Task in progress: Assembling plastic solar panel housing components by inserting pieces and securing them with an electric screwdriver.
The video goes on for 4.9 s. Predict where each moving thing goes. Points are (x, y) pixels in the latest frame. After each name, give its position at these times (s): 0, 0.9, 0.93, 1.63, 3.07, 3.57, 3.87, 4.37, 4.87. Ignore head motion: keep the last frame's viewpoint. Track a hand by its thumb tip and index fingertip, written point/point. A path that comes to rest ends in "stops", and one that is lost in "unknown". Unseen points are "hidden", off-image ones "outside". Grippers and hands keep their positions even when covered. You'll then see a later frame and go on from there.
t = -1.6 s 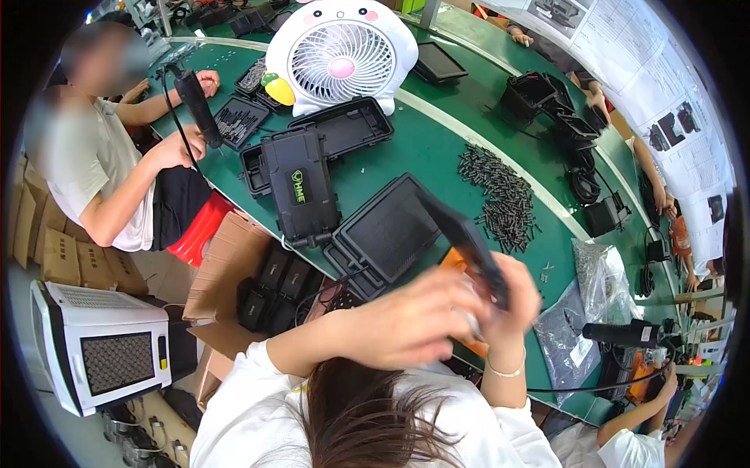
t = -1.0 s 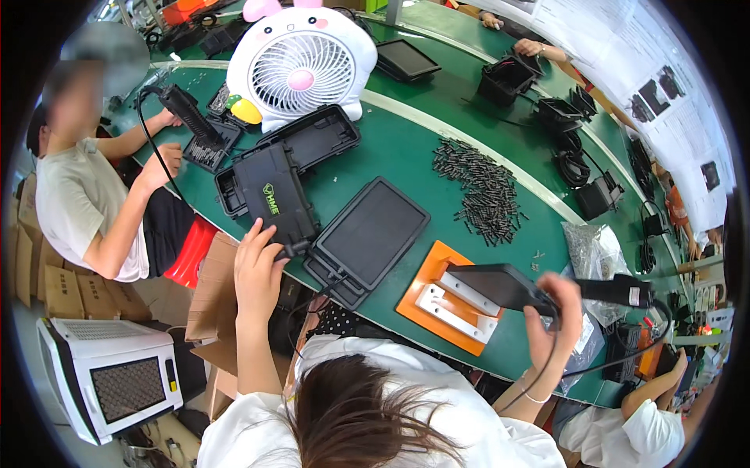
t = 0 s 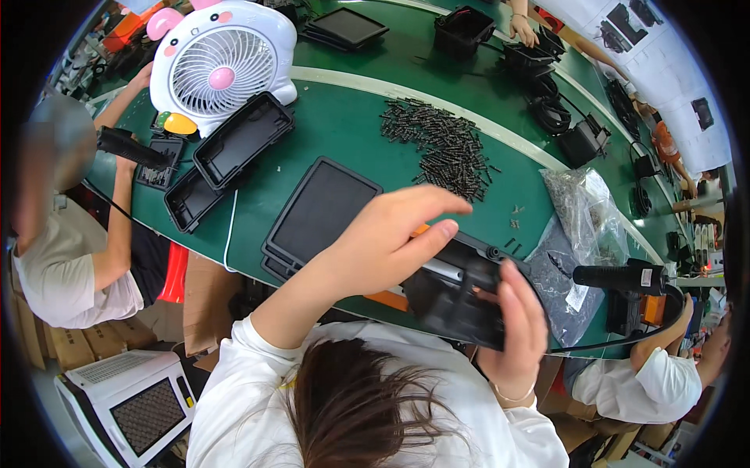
black plastic HME housing: (457, 298) (467, 282) (468, 282) (486, 284) (478, 286) stops
black electric screwdriver: (621, 277) (621, 277) (621, 277) (613, 272) (645, 235) (646, 234) (647, 238) stops
left hand: (449, 224)/(455, 220) (430, 167)/(437, 158) (439, 168)/(448, 159) (476, 245)/(500, 240) (469, 264)/(492, 203) (470, 262)/(497, 221) (475, 258)/(502, 230) stops
right hand: (497, 310)/(510, 276) (470, 293)/(484, 251) (467, 296)/(486, 252) (593, 270)/(627, 283) unknown

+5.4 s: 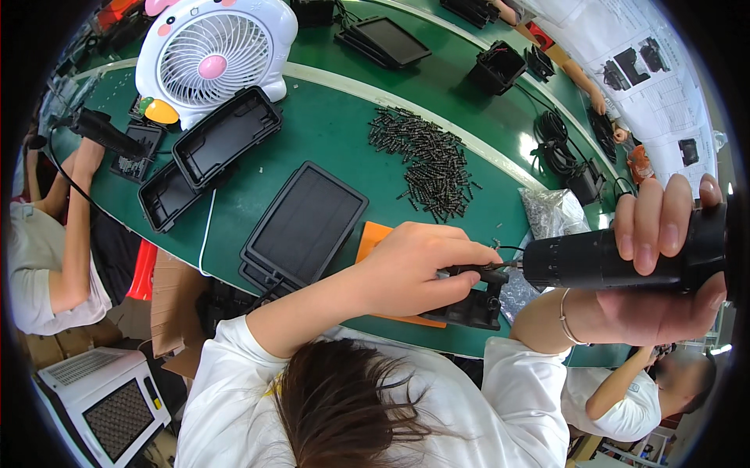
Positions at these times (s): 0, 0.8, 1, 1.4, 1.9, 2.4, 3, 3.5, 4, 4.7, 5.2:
black solar panel with cable: (463, 270) (465, 265) (465, 265) (462, 261) (440, 258) (433, 270) (483, 291) (466, 373) (425, 231) (384, 156) (434, 1)
black plastic HME housing: (469, 305) (474, 302) (472, 303) (471, 299) (445, 292) (417, 314) (399, 365) (419, 357) (395, 269) (385, 139) (429, 9)
black electric screwdriver: (623, 256) (609, 247) (616, 245) (630, 266) (633, 333) (609, 294) stops
stack of black solar panels with cables: (386, 42) (386, 42) (386, 42) (386, 42) (386, 42) (386, 42) (386, 42) (386, 42) (386, 42) (386, 42) (417, 61)
left hand: (474, 280)/(493, 259) (471, 280)/(487, 239) (470, 278)/(487, 239) (469, 274)/(484, 239) (382, 257)/(375, 227) (411, 294)/(414, 274) (363, 331)/(371, 318) (430, 325)/(479, 305) (391, 248)/(418, 206) (345, 163)/(347, 123) (236, 232)/(242, 232)
right hand: (714, 317)/(703, 178) (679, 316)/(686, 183) (682, 315)/(683, 175) (699, 301)/(675, 191) (668, 344)/(669, 306) (580, 308)/(584, 308) (559, 261)/(542, 264) (422, 293)/(410, 256) (472, 293)/(487, 286) (444, 136)/(437, 123) (427, 36)/(427, 35)

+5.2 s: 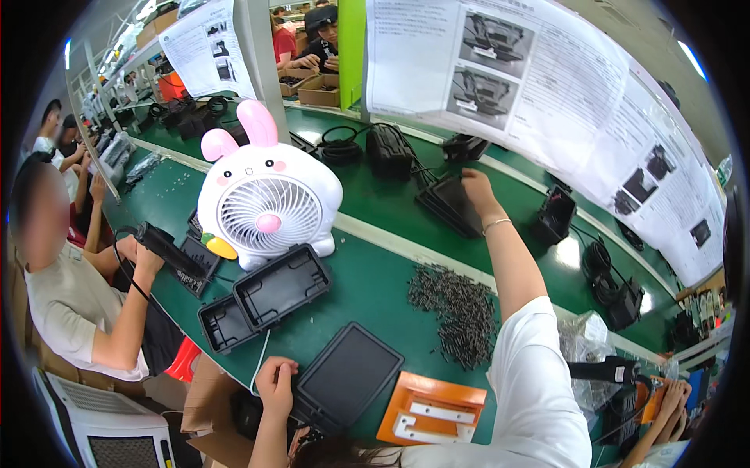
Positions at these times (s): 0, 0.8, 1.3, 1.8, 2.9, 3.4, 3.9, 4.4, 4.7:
stack of black solar panels with cables: (451, 201) (476, 216) (484, 190) (367, 393) (351, 375) (357, 373) stops
black solar panel with cable: hidden hidden hidden hidden (364, 374) (460, 438) (463, 422) stops
black plastic HME housing: (282, 285) (282, 285) (282, 285) (282, 285) (282, 285) (266, 265) (152, 338) (306, 418) (456, 434)
left hand: (286, 363)/(292, 364) (297, 354)/(300, 359) (293, 345)/(296, 345) (348, 409)/(355, 319) (272, 324)/(268, 307) (215, 304)/(225, 299) (125, 393)/(134, 360) (221, 467)/(217, 441) (409, 462)/(415, 465)
right hand: (459, 173)/(458, 170) (425, 195)/(427, 191) (533, 144)/(522, 142) (387, 342)/(354, 350) (383, 411)/(360, 369) (509, 433)/(510, 422) (487, 419)/(500, 426) (573, 454)/(557, 397) (500, 453)/(551, 416)

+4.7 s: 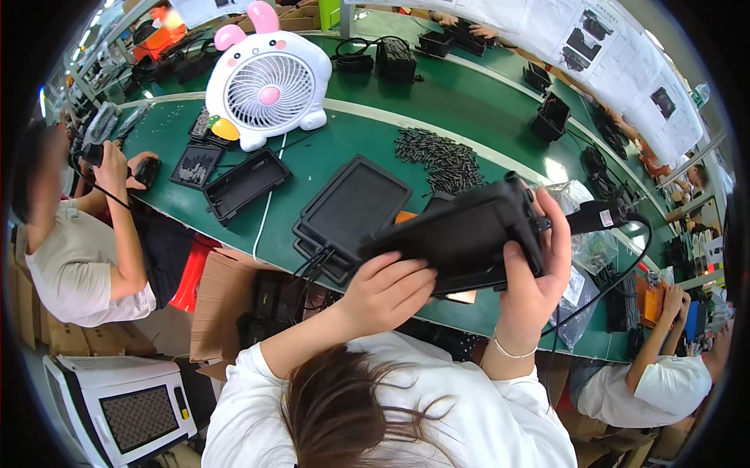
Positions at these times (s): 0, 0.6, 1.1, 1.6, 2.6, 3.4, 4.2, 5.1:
black electric screwdriver: (595, 218) (595, 218) (595, 218) (595, 218) (595, 218) (595, 218) (623, 181) (595, 161)
black solar panel with cable: (439, 204) (439, 204) (460, 217) (452, 227) hidden (449, 235) (473, 216) (469, 212)
black plastic HME housing: (457, 240) (464, 249) (455, 261) (457, 267) (479, 267) (478, 256) (483, 261) (495, 268)
left hand: (416, 295)/(423, 288) (427, 222)/(440, 193) (424, 223)/(445, 206) (431, 186)/(432, 180) (474, 228)/(495, 210) (480, 224)/(477, 214) stops
right hand: (506, 249)/(542, 188) (500, 264)/(502, 215) (491, 275)/(490, 224) (488, 277)/(490, 229) (480, 264)/(490, 236) (590, 256)/(609, 246) (688, 194)/(661, 114) (626, 141)/(600, 76)

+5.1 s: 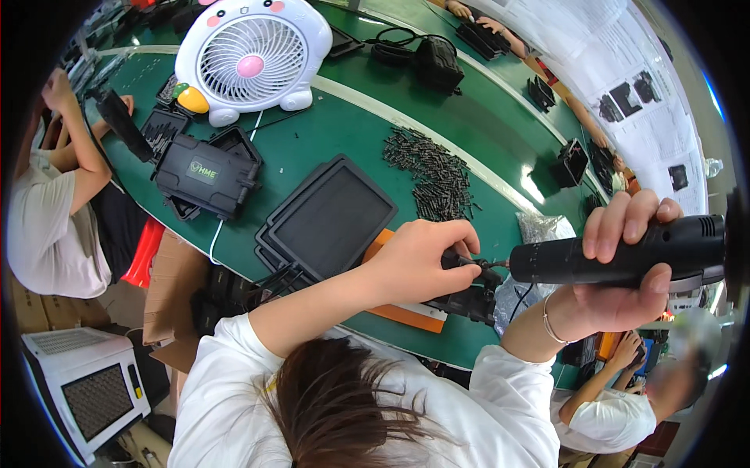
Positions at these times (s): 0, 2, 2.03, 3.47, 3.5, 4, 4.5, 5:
black electric screwdriver: (615, 256) (583, 286) stops
black solar panel with cable: (463, 262) (519, 311) (522, 316) (498, 63) stops
black plastic HME housing: (466, 296) (403, 335) (405, 349) (485, 71) stops
black solar panel with cable: (334, 218) (334, 218) (334, 218) (334, 218) (334, 218) (358, 233) (445, 254) (462, 266)
black plastic HME housing: (205, 175) (205, 175) (205, 175) (205, 175) (205, 175) (218, 183) (336, 308) (365, 299)
left hand: (469, 273)/(468, 252) (393, 320)/(396, 312) (402, 326)/(403, 320) (244, 220)/(229, 198) (250, 217)/(235, 194) (197, 229)/(194, 203) (262, 313)/(310, 281) (330, 293)/(357, 268)
right hand: (663, 283)/(665, 190) (567, 290)/(562, 272) (565, 288)/(561, 272) (425, 73)/(433, 68) (414, 80)/(428, 70) (379, 275)/(366, 261) (473, 271)/(484, 257) (577, 262)/(576, 214)

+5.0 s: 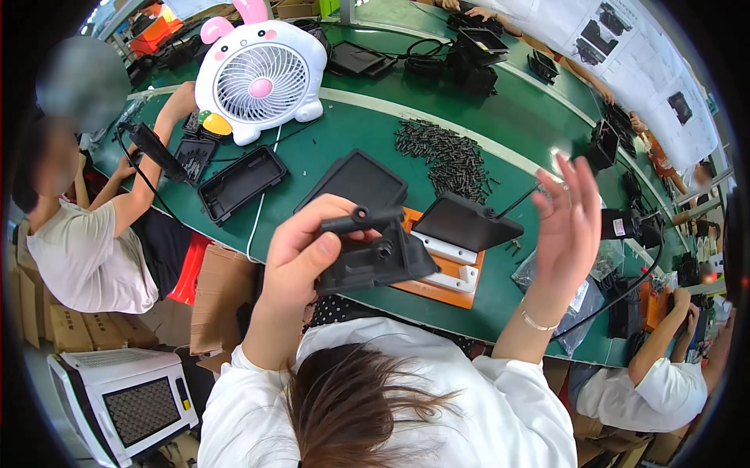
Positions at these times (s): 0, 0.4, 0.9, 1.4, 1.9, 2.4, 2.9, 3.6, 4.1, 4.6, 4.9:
black electric screwdriver: (615, 225) (615, 225) (615, 225) (615, 225) (615, 225) (615, 225) (600, 229) (608, 216) (611, 200) (614, 183) (625, 197)
black solar panel with cable: (466, 223) (466, 223) (466, 223) (466, 223) (466, 223) (466, 223) (466, 223) (479, 245) stops
black plastic HME housing: (369, 252) (461, 254) (461, 251) (470, 278) (482, 275) (482, 275) (482, 275) (484, 280) (483, 279) (489, 273) (485, 274)
left hand: (330, 240)/(361, 226) (422, 214)/(433, 203) (437, 217)/(447, 212) (438, 197)/(437, 195) (479, 206)/(496, 196) (486, 241)/(500, 232) (480, 256)/(497, 197) (479, 264)/(493, 215) (489, 263)/(493, 220) (495, 257)/(493, 221) (486, 247)/(487, 220)
right hand: (582, 196)/(575, 155) (488, 271)/(509, 228) (492, 274)/(496, 225) (478, 298)/(496, 257) (540, 310)/(543, 283) (559, 291)/(571, 279) (572, 222)/(598, 221) (676, 269)/(626, 163) (663, 255)/(608, 175) (649, 228)/(600, 172) (637, 218)/(607, 165)

